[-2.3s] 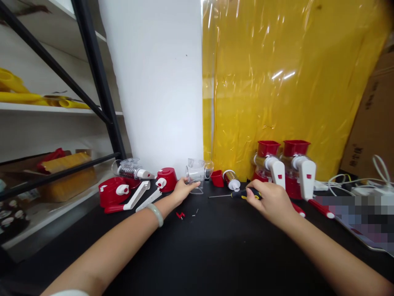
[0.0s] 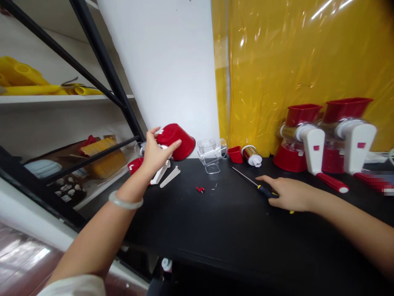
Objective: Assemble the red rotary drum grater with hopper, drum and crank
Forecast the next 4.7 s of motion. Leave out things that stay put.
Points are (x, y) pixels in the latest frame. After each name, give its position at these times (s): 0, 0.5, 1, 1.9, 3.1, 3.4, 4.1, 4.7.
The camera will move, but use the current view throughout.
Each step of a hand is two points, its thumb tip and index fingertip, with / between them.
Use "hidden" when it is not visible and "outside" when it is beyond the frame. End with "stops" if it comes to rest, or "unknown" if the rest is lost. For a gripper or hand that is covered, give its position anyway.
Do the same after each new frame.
red grater base with white knob: (176, 141) (238, 190) (235, 187) (190, 162) (185, 163) stops
white crank with red grip: (161, 173) (161, 173) (161, 173) (161, 173) (161, 171) (165, 168) (180, 156) (172, 153)
small red latch: (201, 190) (201, 190) (201, 190) (201, 190) (201, 190) (201, 190) (199, 189) (203, 166)
left hand: (180, 145)/(162, 130) (245, 200)/(229, 165) (246, 194)/(227, 165) (197, 158)/(180, 150) (162, 176)/(157, 176) unknown
right hand: (269, 200)/(257, 180) (271, 198)/(261, 178) (272, 197)/(262, 179) (273, 198)/(262, 180) (272, 199)/(262, 180) (265, 186)/(264, 171) (203, 191)/(199, 189) (208, 172)/(207, 169)

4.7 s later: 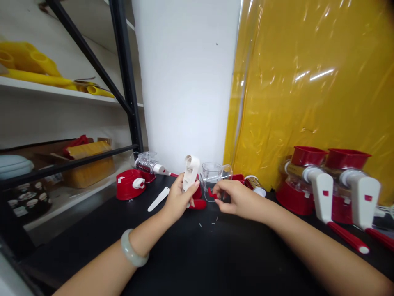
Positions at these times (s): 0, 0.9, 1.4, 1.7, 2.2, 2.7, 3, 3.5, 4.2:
white crank with red grip: (190, 177) (207, 208) (206, 206) (205, 205) (206, 207) (207, 210) (208, 212) (207, 212) (208, 221)
small red latch: (213, 195) (214, 200) (214, 196) (216, 197) (213, 198) (216, 199) (216, 201) (217, 202) hidden
left hand: (201, 182)/(195, 182) (210, 194)/(212, 200) (209, 192)/(210, 198) (207, 189)/(210, 197) (209, 192)/(211, 200) (212, 195)/(212, 205) (212, 196)/(213, 205) (212, 196)/(214, 207) (220, 211)/(217, 214)
right hand: (218, 202)/(216, 199) (222, 207)/(220, 205) (218, 205)/(214, 197) (220, 203)/(214, 198) (220, 205)/(214, 207) (219, 204)/(219, 202) (220, 206)/(219, 204) (220, 206)/(222, 207) (218, 209)/(213, 192)

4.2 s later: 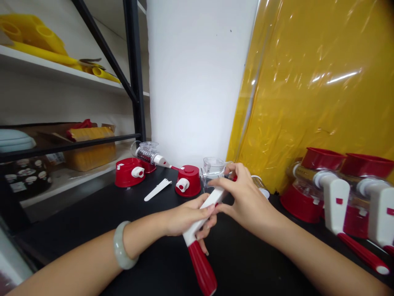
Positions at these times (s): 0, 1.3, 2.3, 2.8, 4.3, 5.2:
white crank with red grip: (202, 215) (197, 190) (204, 192) (203, 194) (208, 189) (204, 194)
small red latch: hidden (203, 175) (205, 181) (206, 183) (212, 190) (206, 182)
left hand: (217, 206)/(214, 210) (205, 181)/(205, 188) (207, 194)/(206, 192) (207, 196)/(206, 195) (208, 208)/(205, 203) (209, 194)/(204, 197)
right hand: (215, 205)/(211, 186) (219, 215)/(216, 219) (220, 190)/(212, 190) (215, 201)/(205, 200) (216, 205)/(212, 211) (253, 154)/(229, 158)

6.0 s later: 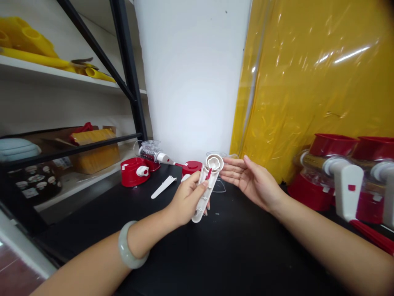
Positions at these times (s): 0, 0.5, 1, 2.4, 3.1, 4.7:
white crank with red grip: (206, 187) (211, 196) (212, 197) (213, 192) (188, 171) (151, 149)
small red latch: (209, 174) (216, 184) (219, 185) (215, 188) (190, 162) (149, 141)
left hand: (212, 181)/(210, 185) (210, 185)/(211, 198) (212, 188)/(213, 201) (207, 201)/(212, 202) (192, 174)/(193, 177) (138, 145)/(162, 150)
right hand: (241, 156)/(224, 161) (217, 192)/(218, 161) (217, 190)/(219, 167) (220, 200)/(217, 169) (221, 188)/(224, 160) (145, 201)/(145, 193)

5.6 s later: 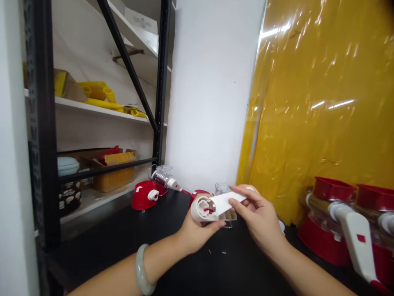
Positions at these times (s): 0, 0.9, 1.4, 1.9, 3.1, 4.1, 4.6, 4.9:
white crank with red grip: (212, 213) (213, 218) (219, 232) (214, 239) (213, 245) (211, 247) (206, 238) (205, 235)
small red latch: (207, 210) (212, 215) (213, 225) (214, 239) (217, 242) (214, 244) (208, 234) (208, 232)
flat white crank cover: (229, 200) (225, 217) (228, 225) (221, 236) (217, 240) (216, 242) (214, 236) (216, 235)
left hand: (223, 220)/(211, 200) (227, 227)/(221, 209) (230, 243)/(226, 223) (241, 262)/(226, 230) (237, 272)/(236, 245) (233, 267)/(225, 237) (227, 251)/(218, 224) (227, 245)/(219, 220)
right hand: (230, 200)/(230, 190) (227, 223)/(222, 213) (229, 232)/(220, 227) (230, 246)/(216, 226) (228, 250)/(216, 240) (228, 253)/(212, 239) (226, 249)/(214, 246) (222, 247)/(213, 245)

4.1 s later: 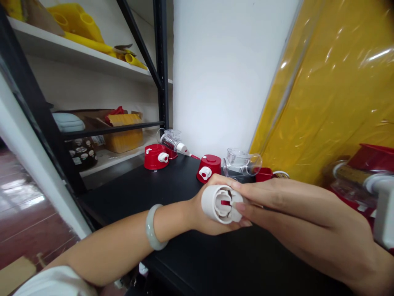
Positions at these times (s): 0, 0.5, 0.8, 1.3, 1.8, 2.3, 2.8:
white crank with red grip: (222, 205) (217, 197) (216, 194) (224, 193) (219, 179) (221, 170) (221, 169)
small red latch: (225, 202) (220, 193) (219, 191) (221, 191) (209, 175) hidden hidden
flat white crank cover: (237, 205) (231, 197) (231, 195) (242, 188) (235, 177) (226, 167) (225, 165)
left hand: (246, 224)/(239, 197) (239, 210)/(232, 185) (240, 205)/(233, 181) (242, 204)/(236, 178) (238, 185)/(227, 168) (223, 160)/(225, 162) (229, 167)/(230, 163)
right hand: (246, 215)/(227, 199) (243, 210)/(230, 206) (237, 207)/(228, 205) (248, 204)/(227, 201) (246, 197)/(239, 169) (237, 188)/(229, 170) (238, 185)/(232, 180)

